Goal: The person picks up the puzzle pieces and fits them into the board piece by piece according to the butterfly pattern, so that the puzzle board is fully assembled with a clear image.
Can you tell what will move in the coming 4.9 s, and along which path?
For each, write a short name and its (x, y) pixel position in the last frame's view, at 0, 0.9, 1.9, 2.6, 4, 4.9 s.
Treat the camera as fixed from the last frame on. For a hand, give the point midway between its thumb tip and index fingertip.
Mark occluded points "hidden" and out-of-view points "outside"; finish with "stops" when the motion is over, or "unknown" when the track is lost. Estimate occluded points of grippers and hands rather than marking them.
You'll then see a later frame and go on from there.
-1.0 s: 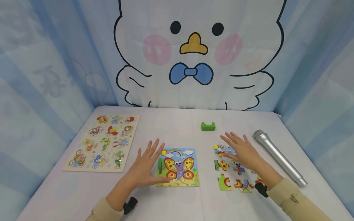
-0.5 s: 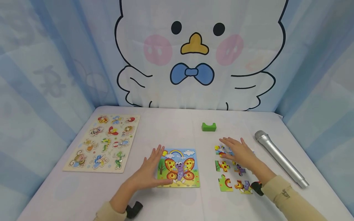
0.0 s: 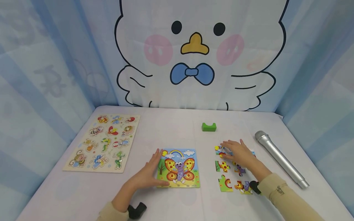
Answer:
sun corner puzzle piece: (220, 150) (220, 151) (206, 150) (185, 153) (169, 152) (169, 152)
right hand: (222, 150) (223, 150) (208, 149) (187, 153) (172, 153) (171, 152)

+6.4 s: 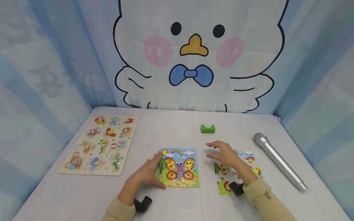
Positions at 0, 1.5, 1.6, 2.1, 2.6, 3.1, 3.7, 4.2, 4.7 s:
rainbow puzzle piece: (236, 152) (232, 154) (232, 154) (231, 152) (219, 151) (200, 154) (186, 154) (177, 154) (177, 155)
right hand: (207, 149) (236, 154) (235, 154) (234, 153) (223, 152) (204, 154) (188, 156) (181, 156) (179, 157)

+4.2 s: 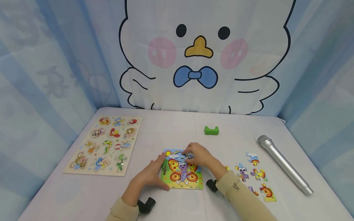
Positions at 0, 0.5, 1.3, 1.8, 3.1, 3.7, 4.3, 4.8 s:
right hand: (184, 158) (183, 158) (183, 159) (183, 155) (227, 146) (248, 153) (254, 157) (254, 157)

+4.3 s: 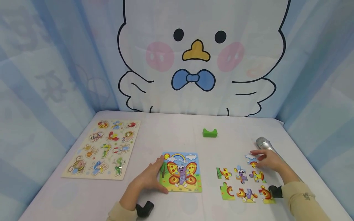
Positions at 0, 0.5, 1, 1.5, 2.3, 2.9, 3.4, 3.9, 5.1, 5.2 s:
cloud corner puzzle piece: (252, 160) (251, 160) (244, 158) (225, 156) (199, 160) (191, 160) stops
right hand: (253, 159) (252, 159) (245, 157) (226, 155) (201, 159) (193, 160) (192, 161) (192, 161) (206, 162) (207, 162)

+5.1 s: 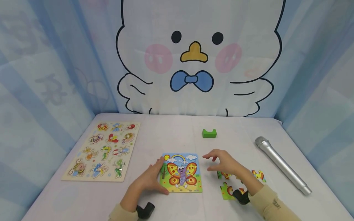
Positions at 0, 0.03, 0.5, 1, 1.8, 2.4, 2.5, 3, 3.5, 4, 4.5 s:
tree and wing puzzle piece: (223, 175) (223, 175) (223, 175) (224, 173) (224, 173) (212, 171) (209, 171) (186, 171) (173, 171) (170, 170) (169, 170)
right hand: (206, 162) (206, 162) (218, 168) (224, 172) (226, 174) (214, 172) (210, 172) (189, 172) (176, 171) (173, 171) (173, 173)

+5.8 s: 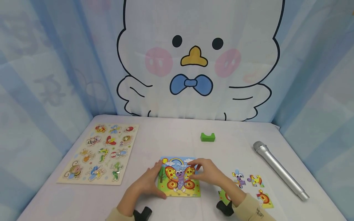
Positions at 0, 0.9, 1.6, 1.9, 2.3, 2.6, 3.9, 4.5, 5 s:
butterfly face puzzle piece: (238, 179) (238, 179) (238, 179) (238, 179) (239, 179) (239, 179) (206, 174) (187, 173) (183, 172)
right hand: (189, 170) (224, 169) (236, 172) (239, 175) (240, 178) (240, 178) (207, 172) (190, 172) (183, 173)

